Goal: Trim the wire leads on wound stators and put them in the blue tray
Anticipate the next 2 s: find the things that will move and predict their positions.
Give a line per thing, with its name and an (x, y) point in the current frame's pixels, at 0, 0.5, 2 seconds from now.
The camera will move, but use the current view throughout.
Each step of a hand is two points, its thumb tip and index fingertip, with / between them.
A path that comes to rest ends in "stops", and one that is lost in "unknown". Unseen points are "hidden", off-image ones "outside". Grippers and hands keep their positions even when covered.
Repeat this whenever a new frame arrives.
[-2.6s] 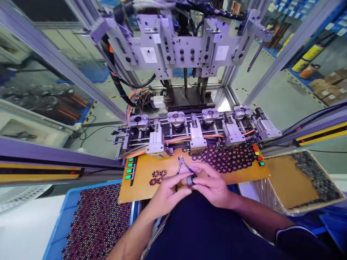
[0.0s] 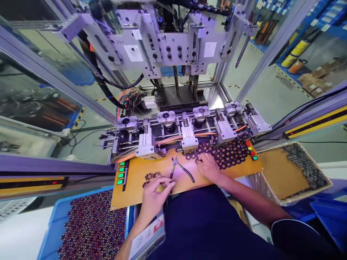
black unwound stator core: (199, 160) (182, 176) (201, 111)
left hand: (173, 182)/(171, 184) (183, 181)/(183, 173) (141, 178)/(132, 173)
right hand: (197, 163)/(194, 166) (185, 179)/(182, 179) (211, 115)/(200, 113)

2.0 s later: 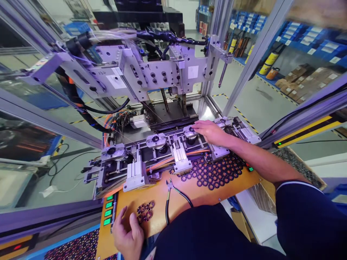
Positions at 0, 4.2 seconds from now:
left hand: (133, 213)/(124, 207) (143, 221)/(133, 213)
right hand: (203, 132)/(192, 131) (256, 166)/(252, 165)

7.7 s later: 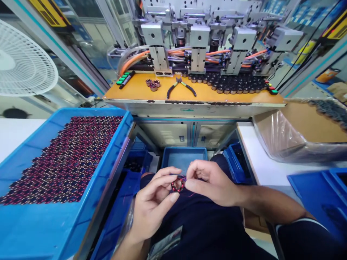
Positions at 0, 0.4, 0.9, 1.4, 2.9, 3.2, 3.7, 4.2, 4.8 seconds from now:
red wire wound stator: (178, 184) (178, 188) (185, 197) (183, 194) (188, 202) (187, 202) (188, 188) (186, 181) (183, 207)
left hand: (179, 195)/(177, 179) (181, 196)/(179, 180) (187, 204)/(188, 188) (185, 203)/(184, 187) (189, 218)/(194, 195) (187, 216)/(193, 196) (193, 205)/(190, 179) (186, 199)/(184, 186) (184, 215)/(192, 201)
right hand: (183, 186)/(190, 185) (187, 185)/(194, 188) (190, 180)/(190, 176) (189, 177)/(194, 183) (197, 210)/(194, 202) (195, 206)/(196, 204) (197, 188)/(195, 191) (196, 181)/(195, 186) (184, 204)/(193, 214)

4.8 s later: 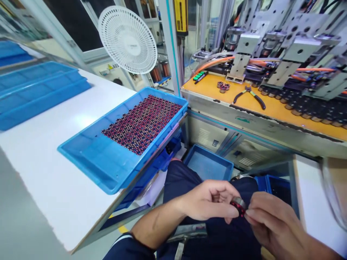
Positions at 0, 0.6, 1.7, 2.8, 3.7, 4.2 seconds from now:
red wire wound stator: (237, 207) (241, 212) (234, 184) (237, 181) (236, 182) (247, 184)
left hand: (239, 215)/(241, 207) (227, 211)/(235, 198) (236, 213)/(225, 191) (236, 196)/(234, 181) (232, 193)/(233, 183) (220, 170)/(221, 162)
right hand: (251, 206)/(249, 220) (255, 206)/(250, 220) (252, 191)/(246, 191) (257, 187)/(252, 191) (254, 189)/(239, 188) (246, 185)/(252, 181)

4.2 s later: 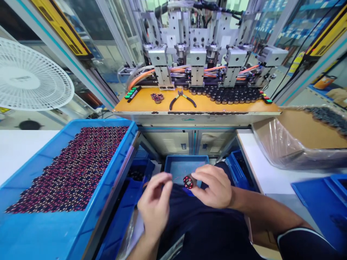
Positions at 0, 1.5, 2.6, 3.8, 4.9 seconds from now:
red wire wound stator: (189, 182) (180, 188) (162, 181) (170, 180) (171, 185)
black and green wire cutters: (182, 98) (182, 98) (190, 126) (196, 196) (199, 198)
left hand: (171, 179)/(169, 171) (181, 197)/(186, 188) (163, 190)/(164, 185) (170, 189)/(172, 184) (172, 195)/(157, 189)
right hand: (190, 184)/(190, 179) (191, 186)/(196, 192) (200, 140)/(190, 125) (202, 211)/(182, 194) (209, 221)/(186, 191)

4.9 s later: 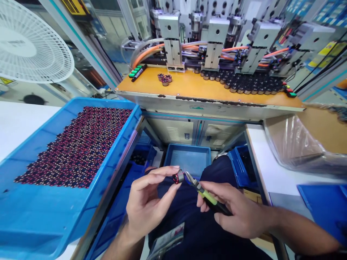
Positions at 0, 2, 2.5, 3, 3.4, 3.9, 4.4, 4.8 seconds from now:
red wire wound stator: (178, 177) (81, 226) (72, 205) (76, 194) hidden hidden hidden hidden
black and green wire cutters: (205, 193) hidden hidden hidden (195, 82) (197, 79) stops
red wire wound stator: hidden hidden hidden hidden hidden (162, 80) (143, 121) (161, 179)
left hand: (177, 187)/(163, 181) (86, 235)/(90, 215) (71, 208)/(80, 200) (83, 200)/(82, 190) (80, 172)/(69, 161) (170, 76)/(162, 70) (155, 121)/(128, 100) (167, 182)/(135, 167)

